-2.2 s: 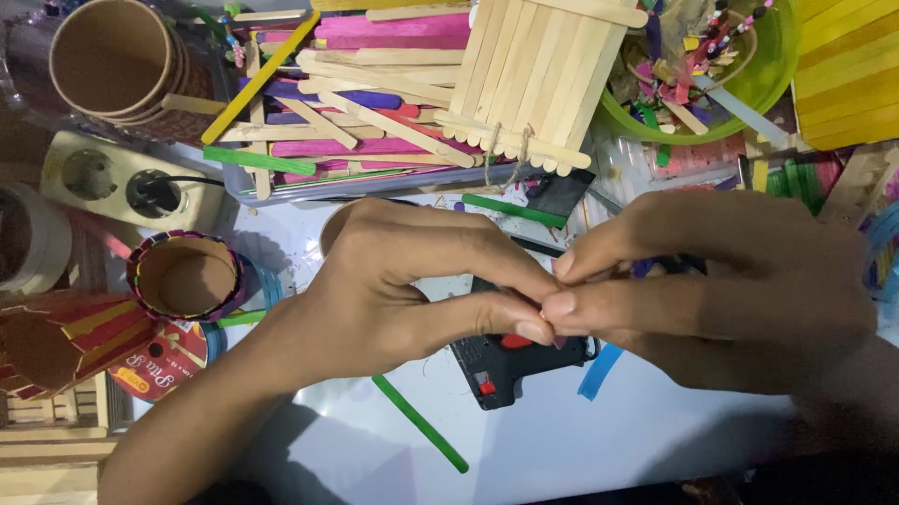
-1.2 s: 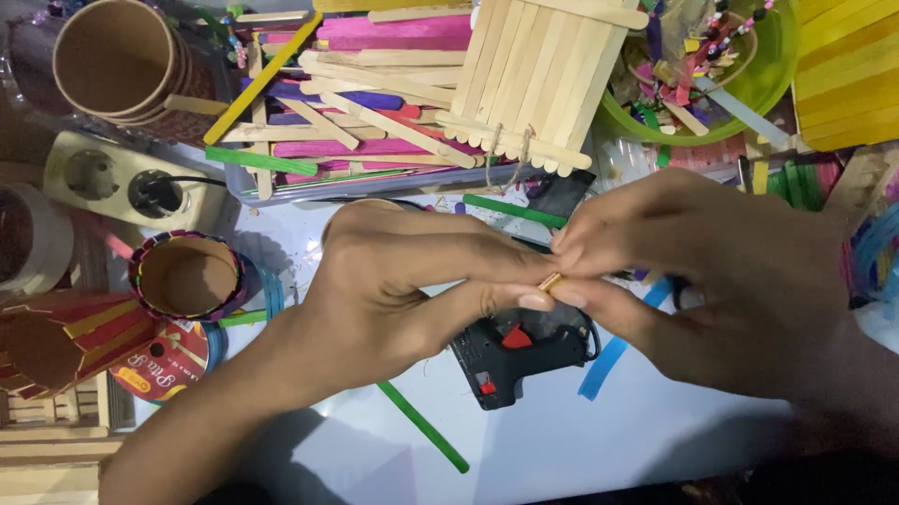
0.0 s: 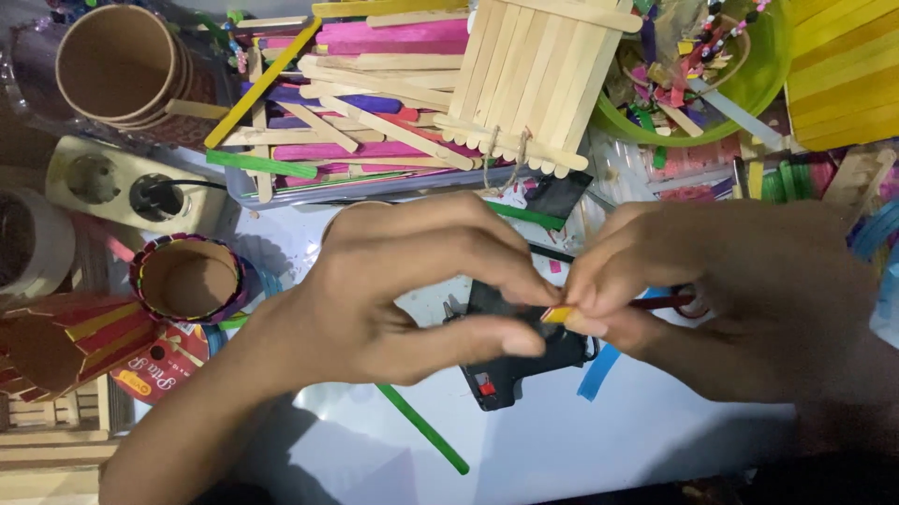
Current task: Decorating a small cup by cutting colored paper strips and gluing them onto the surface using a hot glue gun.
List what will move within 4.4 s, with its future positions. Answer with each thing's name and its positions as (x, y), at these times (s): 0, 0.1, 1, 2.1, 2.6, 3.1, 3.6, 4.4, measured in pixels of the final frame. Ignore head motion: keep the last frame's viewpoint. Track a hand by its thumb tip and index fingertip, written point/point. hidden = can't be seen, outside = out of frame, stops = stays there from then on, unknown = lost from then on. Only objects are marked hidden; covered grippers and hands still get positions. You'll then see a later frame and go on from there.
small yellow stick piece: (558, 314) (555, 308) (547, 293) (556, 271) (562, 308) (562, 330) (551, 300) (535, 257)
long red craft stick: (646, 303) (653, 300) hidden hidden hidden hidden hidden (628, 239)
left hand: (542, 346)/(550, 297) (534, 314)/(545, 296) (527, 285)/(524, 298) unknown
right hand: (583, 313)/(584, 303) (579, 310)/(566, 297) (575, 299)/(548, 276) (567, 284)/(570, 263) (584, 336)/(577, 304) (607, 351)/(572, 331) (579, 316)/(559, 297) (693, 280)/(682, 214)

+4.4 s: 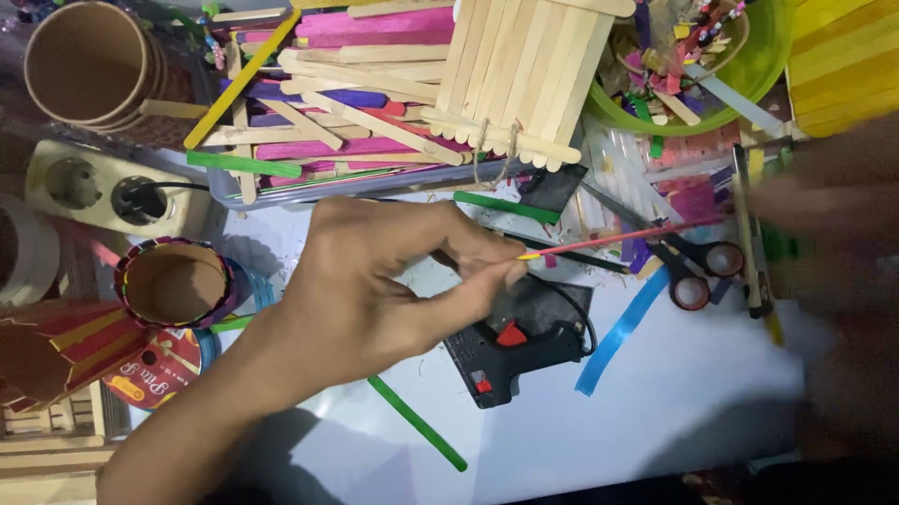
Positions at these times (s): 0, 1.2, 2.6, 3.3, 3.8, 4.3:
small yellow stick piece: (528, 257) (482, 206) (513, 230) stops
long red craft stick: (625, 237) (633, 149) (637, 180) (635, 178) (642, 189) (631, 183)
black-handled scissors: (666, 247) (622, 281) (548, 263) stops
left hand: (518, 271)/(518, 264) (465, 227)/(461, 216) (504, 248)/(490, 248) stops
right hand: (695, 275)/(683, 206) (655, 408)/(608, 250) (580, 392)/(539, 245) (558, 387)/(522, 275) (566, 388)/(533, 279) (553, 377)/(528, 263)

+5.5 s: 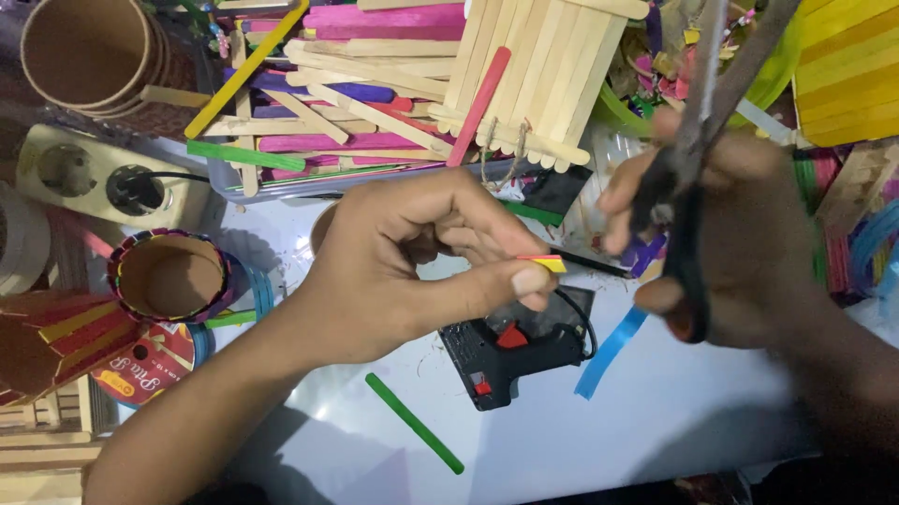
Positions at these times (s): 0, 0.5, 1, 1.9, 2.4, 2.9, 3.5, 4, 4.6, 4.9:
small yellow stick piece: (549, 265) (544, 250) (550, 261) (528, 237) (526, 236) (569, 274) (598, 249) (576, 273) (581, 309) (579, 317)
black-handled scissors: (674, 189) (643, 257) (601, 261) (583, 253) stops
left hand: (537, 284)/(536, 258) (530, 270)/(532, 239) (536, 267)/(546, 243) (511, 238)/(521, 234) (512, 241)/(514, 231) (553, 276)/(562, 269) (548, 270)/(573, 237) (568, 297)/(578, 257) (572, 320)/(578, 304) (569, 336)/(579, 310)
right hand: (637, 306)/(658, 146) (702, 311)/(711, 296) (648, 303)/(617, 270) (571, 197)/(598, 196) (559, 227)/(574, 224) (566, 302)/(580, 273) (613, 256)/(617, 237) (588, 275)/(591, 263) (608, 313)/(595, 295) (601, 322)/(594, 305)

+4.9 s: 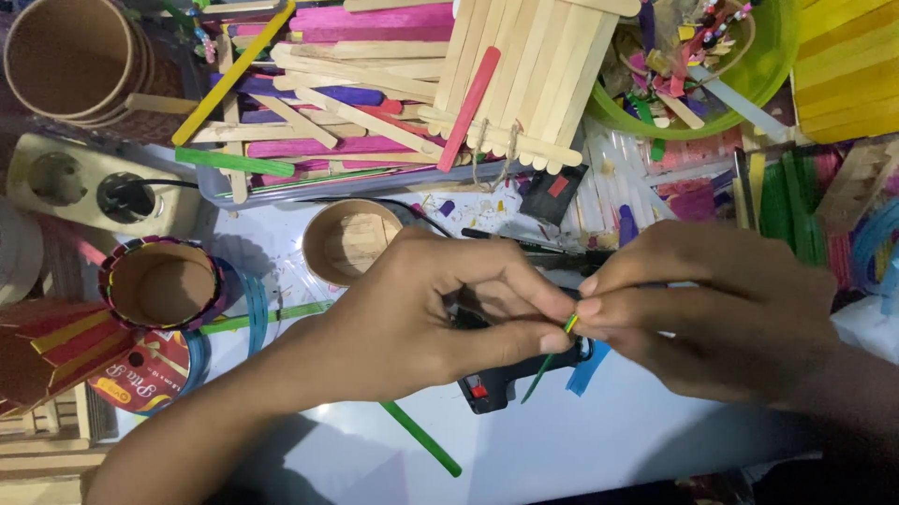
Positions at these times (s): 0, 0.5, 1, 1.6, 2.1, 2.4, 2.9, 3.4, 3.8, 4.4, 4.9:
small yellow stick piece: (572, 324) (572, 317) (572, 322) (572, 326) (574, 328) (575, 322) (583, 328) (572, 313) (570, 321) (581, 307) (574, 321)
long green craft stick: (544, 368) (535, 360) (530, 366) (525, 362) hidden hidden hidden (568, 345) (568, 354) hidden (601, 351)
left hand: (560, 345)/(571, 318) (557, 332)/(570, 313) (557, 334)/(565, 320) (557, 335)/(566, 322) (559, 339)/(570, 322) (557, 334)/(568, 316) (553, 333)/(580, 318) (553, 323)/(495, 315) (558, 330)/(534, 317) (567, 318)/(560, 282) (561, 323)/(563, 310)
right hand: (594, 329)/(587, 312) (576, 331)/(581, 310) (584, 339)/(581, 310) (590, 335)/(585, 310) (585, 336)/(581, 325) (587, 334)/(588, 304) (599, 326)/(603, 316) (585, 325)/(580, 298) (582, 321)/(573, 314) (585, 319)/(582, 307) (573, 333)/(584, 330)

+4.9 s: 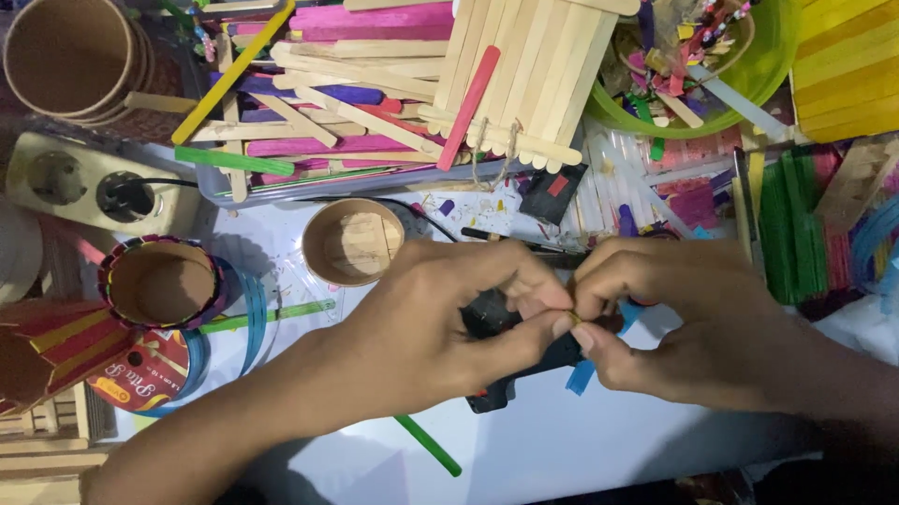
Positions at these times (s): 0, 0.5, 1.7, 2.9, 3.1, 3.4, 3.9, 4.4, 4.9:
small yellow stick piece: (573, 317) (561, 328) (497, 231) (502, 216) (509, 217) (509, 215) (508, 215) (511, 221) (509, 224)
long green craft stick: (591, 339) (618, 333) (619, 211) (606, 173) (617, 168) (617, 172) (613, 170) (618, 175) (618, 178)
black-handled scissors: (565, 258) (565, 258) (646, 286) (525, 263) (532, 260) (531, 259) (528, 259) (531, 264) (529, 266)
left hand: (560, 319)/(562, 306) (552, 340)/(542, 349) (481, 238)/(493, 253) (491, 227)/(493, 252) (497, 226)/(492, 252) (496, 225)/(491, 252) (498, 225)/(495, 251) (499, 230)/(501, 252) (497, 233)/(497, 256)
right hand: (572, 330)/(583, 326) (572, 343)/(570, 326) (712, 316)/(668, 253) (547, 366)/(517, 279) (550, 366)/(526, 253) (551, 367)/(527, 245) (545, 372)/(527, 246) (540, 372)/(522, 293) (535, 374)/(530, 305)

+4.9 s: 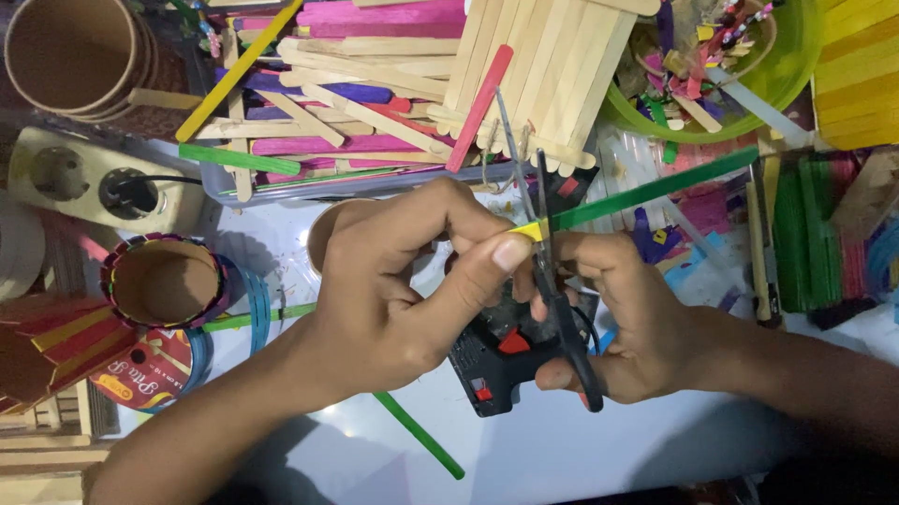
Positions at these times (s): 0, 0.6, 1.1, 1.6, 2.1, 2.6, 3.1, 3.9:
small yellow stick piece: (528, 231) (536, 247) (536, 252) (538, 255) (503, 178) (508, 192) (532, 244) (554, 303)
long green craft stick: (650, 189) (660, 204) (663, 214) (659, 217) (573, 140) (465, 22) stops
black-handled scissors: (546, 275) (552, 281) (552, 282) (555, 283) (521, 219) (601, 178) (694, 304) hidden
left hand: (516, 241)/(513, 264) (524, 253)/(524, 279) (524, 262)/(521, 286) (529, 259)/(526, 289) (491, 180)/(476, 220) (495, 207)/(501, 212) (522, 259)/(521, 237) (560, 315)/(547, 304)
right hand: (546, 382)/(541, 310) (553, 390)/(534, 307) (547, 385)/(537, 312) (559, 390)/(545, 317) (534, 303)/(518, 235) (595, 293)/(575, 208) (744, 372)/(736, 296) (573, 294)/(574, 287)

